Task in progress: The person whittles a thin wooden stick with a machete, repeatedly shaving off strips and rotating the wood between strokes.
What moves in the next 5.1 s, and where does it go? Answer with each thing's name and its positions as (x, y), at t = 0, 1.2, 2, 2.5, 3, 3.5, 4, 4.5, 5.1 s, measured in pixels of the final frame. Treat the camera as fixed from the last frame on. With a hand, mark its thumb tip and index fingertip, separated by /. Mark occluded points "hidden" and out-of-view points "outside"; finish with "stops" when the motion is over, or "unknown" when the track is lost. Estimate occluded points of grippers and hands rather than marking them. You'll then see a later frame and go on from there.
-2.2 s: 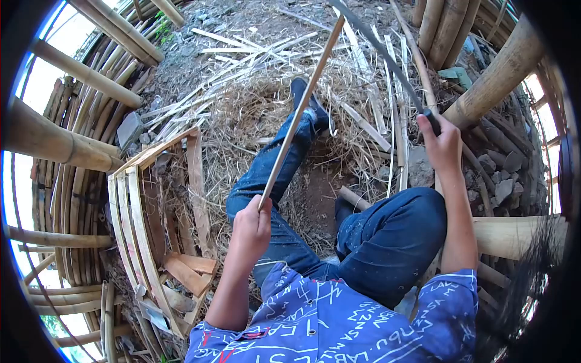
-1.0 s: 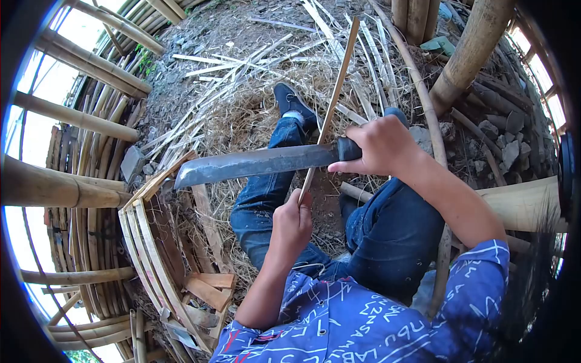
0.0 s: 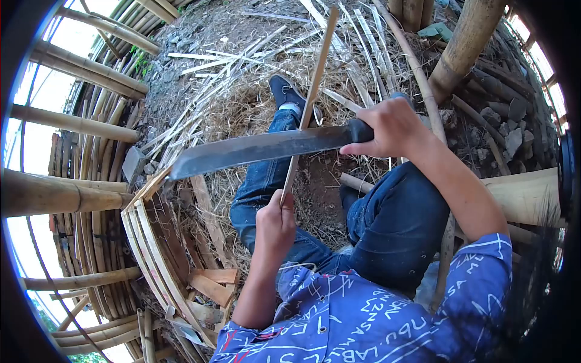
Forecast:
machete with black handle: (286, 143) (293, 127) (307, 141) (304, 138) (297, 131) (352, 58) (275, 146) (276, 161) (295, 145)
thin flat bamboo stick: (302, 129) (293, 161) (288, 174) (283, 173) (308, 172) (227, 180) (280, 139) (318, 138) (308, 163)
left hand: (288, 192)/(289, 197) (271, 221)/(269, 227) (261, 231)/(261, 236) (266, 229)/(266, 232) (282, 231)/(282, 232) (229, 235)/(234, 240) (271, 198)/(274, 210) (306, 185)/(307, 198) (298, 195)/(301, 212)
right hand: (344, 151)/(372, 127) (355, 138)/(384, 120) (364, 145)/(392, 121) (358, 147)/(385, 122) (358, 139)/(385, 117) (397, 96)/(415, 102) (352, 150)/(373, 126) (347, 164)/(366, 132) (361, 149)/(380, 121)

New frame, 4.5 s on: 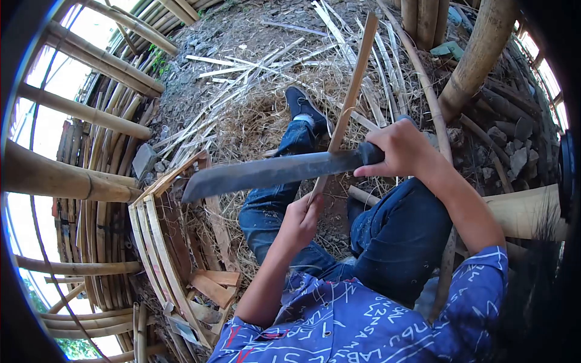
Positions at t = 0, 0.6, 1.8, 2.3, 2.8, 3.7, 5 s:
machete with black handle: (292, 168) (311, 155) (309, 157) (301, 144) (299, 158) (302, 130) (315, 110)
thin flat bamboo stick: (332, 150) (322, 172) (294, 183) (295, 178) (306, 175) (316, 177) (320, 183)
left hand: (318, 193)/(317, 205) (310, 201)/(311, 218) (285, 214)/(287, 231) (291, 201)/(295, 219) (304, 192)/(306, 212) (310, 202)/(310, 220) (314, 204)/(313, 226)
right hand: (358, 174)/(377, 146) (372, 162)/(390, 136) (366, 165)/(388, 140) (364, 160)/(387, 140) (361, 166)/(382, 146) (367, 150)/(388, 137) (365, 137)/(390, 126)

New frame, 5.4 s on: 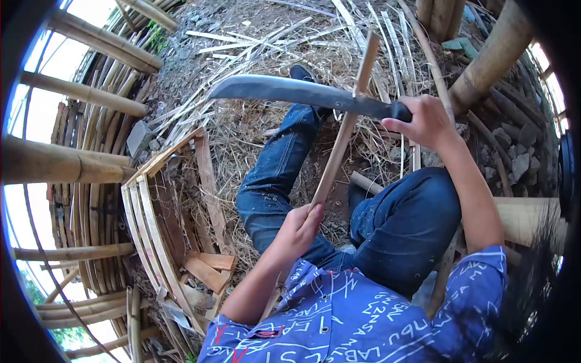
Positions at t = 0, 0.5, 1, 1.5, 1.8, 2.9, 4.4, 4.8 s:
machete with black handle: (323, 96) (335, 87) (336, 93) (312, 128) (373, 36) (405, 49) (385, 2) (318, 40)
thin flat bamboo stick: (329, 175) (325, 179) (329, 181) (325, 181) (324, 188) (253, 91) (349, 129) (332, 123)
left hand: (320, 201)/(318, 221) (315, 205)/(312, 224) (316, 212)/(312, 230) (308, 222)/(306, 234) (297, 234)/(291, 247) (249, 153)/(262, 153) (334, 168)/(345, 162) (321, 165)/(316, 185)
right hand: (381, 125)/(403, 115) (386, 118)/(409, 114) (387, 126)/(409, 121) (374, 143)/(404, 128) (403, 76)/(422, 88) (421, 69)/(422, 100) (373, 92)/(382, 98) (354, 120)/(373, 116)

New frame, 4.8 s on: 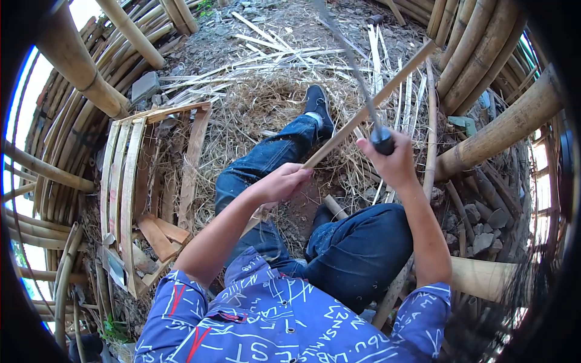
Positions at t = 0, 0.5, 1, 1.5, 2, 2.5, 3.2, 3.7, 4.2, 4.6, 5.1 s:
machete with black handle: (357, 73) (296, 121) (312, 120) (293, 140) (339, 109) (305, 124) (377, 96) (297, 150) (352, 114) (303, 141) (331, 124)
thin flat bamboo stick: (336, 140) (327, 135) (320, 147) (322, 151) (313, 171) (313, 155) (296, 176) (324, 150) (310, 176) (314, 159) (308, 165)
left hand: (314, 170)/(303, 185) (312, 157)/(315, 166) (308, 164)/(303, 175) (310, 169)/(315, 176) (300, 184)/(298, 193) (309, 164)/(305, 178) (282, 195)/(279, 205) (306, 171)/(303, 184) (294, 190)/(289, 204) (300, 178)/(294, 195) (287, 192)/(282, 210)
right hand: (358, 141)/(372, 145) (336, 159)/(362, 155) (349, 157)/(375, 154) (339, 166)/(363, 158) (362, 146)/(381, 154) (343, 160)/(369, 158) (387, 132)/(397, 147) (335, 171)/(363, 164) (373, 144)/(388, 155) (343, 163)/(367, 155) (365, 157)/(381, 162)

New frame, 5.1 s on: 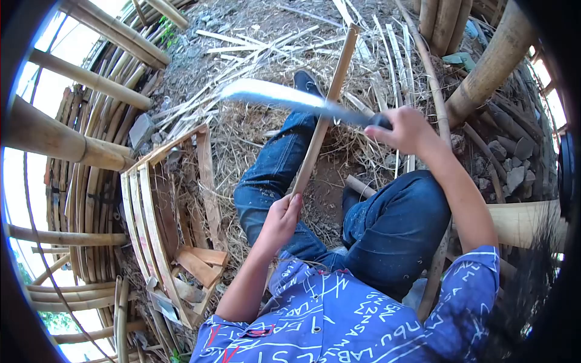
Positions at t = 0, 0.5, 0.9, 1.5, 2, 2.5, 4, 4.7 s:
machete with black handle: (320, 107) (309, 126) (372, 74) (357, 75) (393, 59) (345, 60) (391, 64) (357, 55)
thin flat bamboo stick: (311, 156) (320, 148) (310, 176) (307, 168) (312, 148) (316, 143) (285, 162) (330, 169)
left hand: (299, 191)/(300, 210) (303, 187)/(303, 201) (291, 213)/(289, 229) (288, 204)/(284, 216) (303, 188)/(294, 206) (318, 162)/(305, 176) (281, 198)/(282, 211) (314, 209)/(312, 222)
right hand: (366, 130)/(386, 129) (365, 139)/(385, 122) (396, 102)/(413, 113) (390, 102)/(411, 114) (409, 90)/(422, 107) (387, 108)/(398, 115) (411, 97)/(422, 115) (389, 100)/(407, 111)

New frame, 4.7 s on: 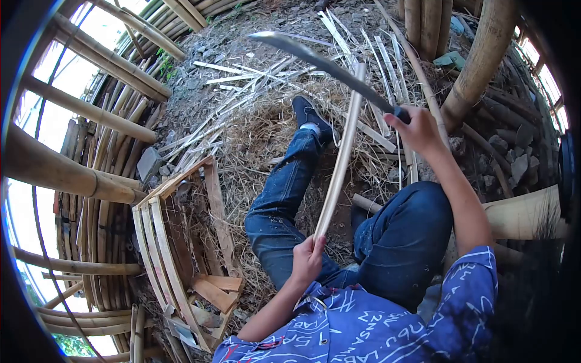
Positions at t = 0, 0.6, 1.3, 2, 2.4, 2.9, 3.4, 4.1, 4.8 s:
machete with black handle: (347, 79) (373, 73) (314, 127) (314, 158) (346, 99) (394, 84) (404, 72) (295, 117) (293, 152)
thin flat bamboo stick: (333, 192) (336, 197) (319, 176) (324, 167) (317, 187) (308, 188) (289, 186) (286, 156) (312, 165)
left hand: (321, 231)/(321, 244) (324, 236)/(323, 248) (315, 201)/(316, 218) (319, 193)/(323, 211) (312, 214)/(313, 230) (299, 226)/(302, 239) (291, 209)/(294, 218) (286, 197)/(292, 205) (304, 197)/(307, 203)
right hand: (382, 119)/(401, 126) (401, 105)/(419, 110) (373, 149)/(389, 148) (364, 164)/(385, 145) (384, 127)/(403, 128) (409, 112)/(417, 135) (406, 116)/(410, 125) (370, 95)/(374, 81) (349, 142)/(356, 131)

